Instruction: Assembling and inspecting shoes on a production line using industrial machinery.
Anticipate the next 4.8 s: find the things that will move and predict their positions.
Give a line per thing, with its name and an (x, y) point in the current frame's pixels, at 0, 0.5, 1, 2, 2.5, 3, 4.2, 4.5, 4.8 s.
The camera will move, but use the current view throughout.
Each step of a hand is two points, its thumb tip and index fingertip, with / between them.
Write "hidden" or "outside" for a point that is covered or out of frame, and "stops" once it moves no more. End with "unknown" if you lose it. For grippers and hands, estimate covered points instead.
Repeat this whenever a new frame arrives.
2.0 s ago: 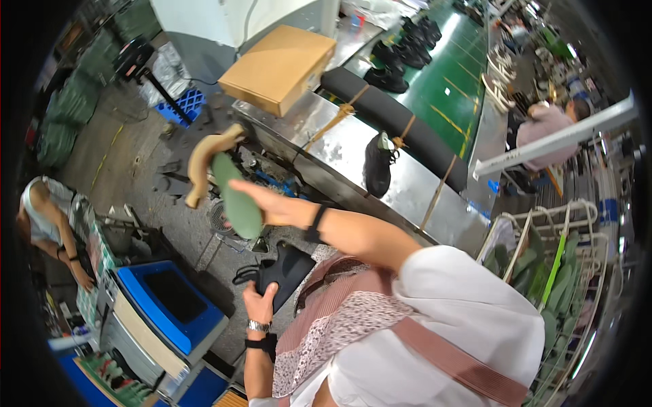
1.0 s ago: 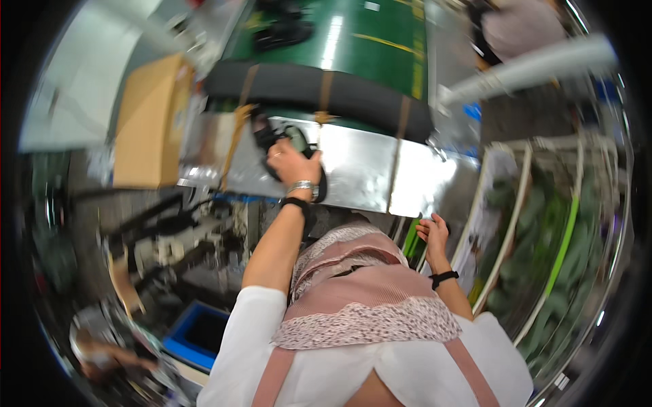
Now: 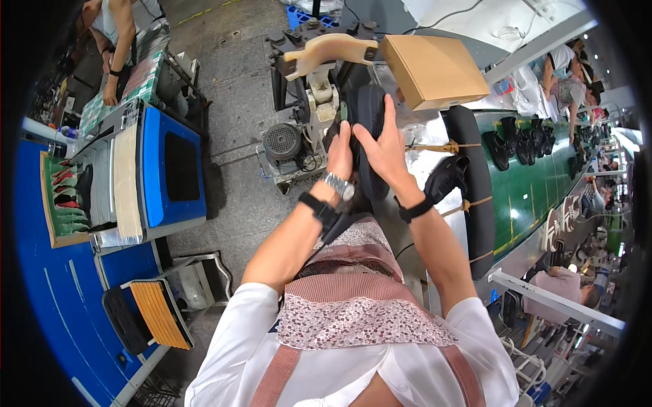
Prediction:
black lace-up shoe: (368, 137) (360, 126) (375, 134) (340, 196) (447, 214) (500, 152) hidden hidden hidden
green shoe last: (344, 110) hidden hidden (429, 230) hidden hidden hidden hidden hidden
green shoe last: hidden hidden hidden hidden hidden hidden (104, 169) (119, 162) (143, 154)
left hand: (343, 124)/(358, 130) (343, 126)/(367, 138) (352, 127)/(386, 126) (344, 188)/(333, 185) (457, 205)/(444, 201) (436, 195)/(427, 166) (196, 187)/(177, 183) (125, 165)/(110, 151) (124, 168)/(117, 160)
right hand: (360, 129)/(393, 98) (346, 129)/(367, 84) (362, 142)/(388, 97) (427, 236)/(428, 224) (447, 272)/(456, 278) (506, 168)/(512, 174) (386, 179)/(383, 174) (336, 200)/(338, 197) (315, 205)/(319, 201)

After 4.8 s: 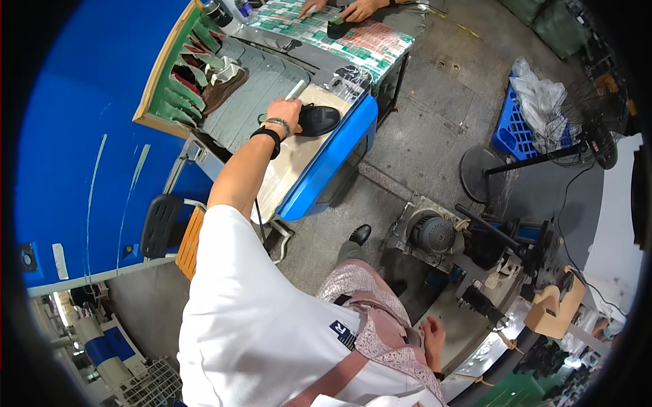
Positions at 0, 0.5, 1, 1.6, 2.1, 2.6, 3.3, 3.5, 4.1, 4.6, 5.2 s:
black lace-up shoe: (314, 120) (455, 344) (500, 351) (498, 345) (502, 339) (458, 358) (482, 362) (478, 373) stops
pair of brown shoes: (223, 88) (223, 88) (223, 88) (223, 88) (223, 88) (223, 88) (223, 88) (223, 88) (223, 88) (240, 88) (302, 76)
green shoe last: (393, 242) (477, 334) hidden hidden hidden (503, 384) outside outside hidden hidden hidden
left hand: (298, 131)/(297, 113) (437, 334)/(462, 341) (476, 349)/(503, 331) (483, 325)/(481, 322) (495, 322)/(504, 329) (455, 354)/(450, 336) (476, 355)/(492, 342) (459, 365)/(473, 362) (333, 178)/(325, 159) (240, 86)/(233, 73) (287, 77)/(289, 68)
right hand: (425, 323)/(427, 319) (468, 323)/(453, 310) (506, 337)/(528, 329) (500, 334)/(524, 328) (501, 335)/(524, 331) (489, 366)/(487, 349) (419, 403)/(419, 396) outside (422, 354)/(428, 351) (403, 310)/(406, 306) (411, 260)/(423, 256)

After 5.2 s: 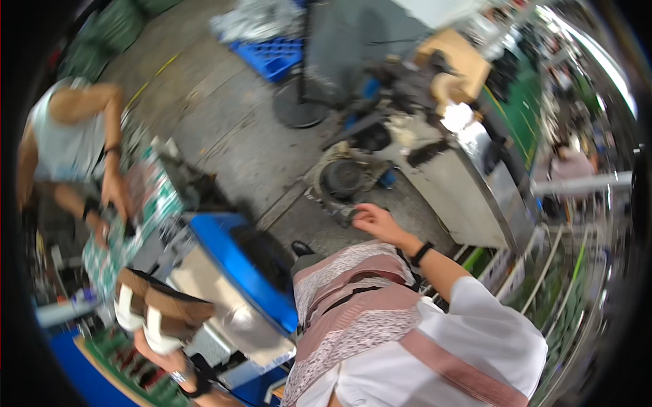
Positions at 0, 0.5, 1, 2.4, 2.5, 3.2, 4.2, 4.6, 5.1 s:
black lace-up shoe: hidden hidden hidden hidden hidden (187, 325) (480, 179) (475, 144) (477, 147)
pair of brown shoes: (161, 307) (494, 159) (518, 139) (510, 122) (510, 121) (511, 116) stops
left hand: (162, 322)/(153, 312) (444, 152)/(433, 144) (504, 128)/(502, 126) (481, 153)/(480, 144) (469, 162)/(466, 155) (204, 310)/(195, 309) (470, 195)/(463, 186) (450, 147)/(456, 141) (438, 183)/(451, 187)
right hand: (359, 225)/(358, 209) (508, 169)/(486, 159) (534, 166)/(520, 158) (531, 134)/(531, 130) (533, 129)/(533, 125) (468, 170)/(465, 165) (477, 176)/(462, 161) (468, 141)/(468, 116) (461, 161)/(467, 127)

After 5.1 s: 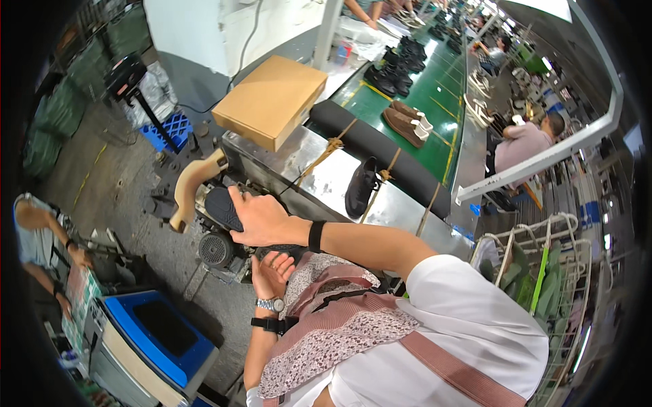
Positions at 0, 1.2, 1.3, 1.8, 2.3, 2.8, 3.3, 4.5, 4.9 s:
black lace-up shoe: (361, 187) (361, 187) (361, 187) (361, 187) (367, 198) (360, 183) (393, 117) hidden hidden
black lace-up shoe: (236, 216) (275, 295) (273, 317) (341, 229) (365, 186) (349, 172) (386, 106) hidden hidden
green shoe last: hidden (240, 225) (223, 228) (414, 260) hidden hidden hidden hidden hidden
left hand: (250, 254)/(276, 253) (272, 303)/(258, 290) (270, 318)/(253, 308) (335, 221)/(324, 209) (369, 181)/(362, 163) (361, 154)/(347, 153) (387, 133)/(382, 135) (306, 331)/(305, 334) (274, 353)/(275, 354)
right hand: (238, 232)/(238, 190) (241, 221)/(235, 217) (226, 239)/(219, 230) (412, 262)/(410, 257) (411, 303)/(412, 303) (407, 274)/(408, 276) (393, 290)/(393, 291) (353, 244)/(348, 241) (235, 300)/(223, 291)

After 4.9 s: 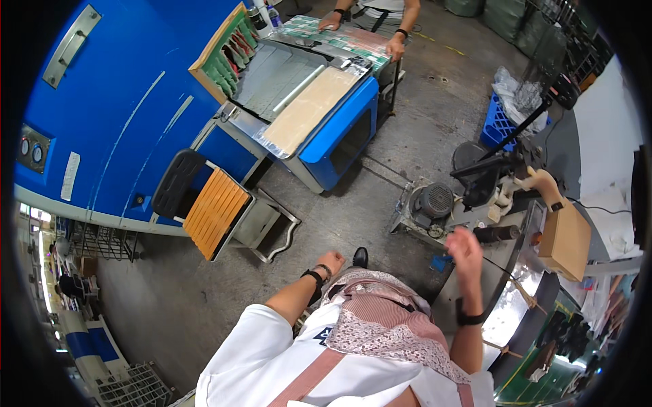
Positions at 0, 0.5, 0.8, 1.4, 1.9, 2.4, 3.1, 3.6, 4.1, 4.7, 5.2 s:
left hand: (343, 260)/(338, 259) (306, 287)/(304, 290) (311, 279)/(309, 283) (254, 218)/(254, 220) (273, 219)/(274, 223) (288, 226)/(286, 229) (184, 51)/(197, 44) (211, 23)/(226, 17) (292, 206)/(289, 214) (297, 227)/(294, 228) (300, 224)/(296, 225)
right hand: (453, 244)/(457, 230) (476, 79)/outside outside unknown

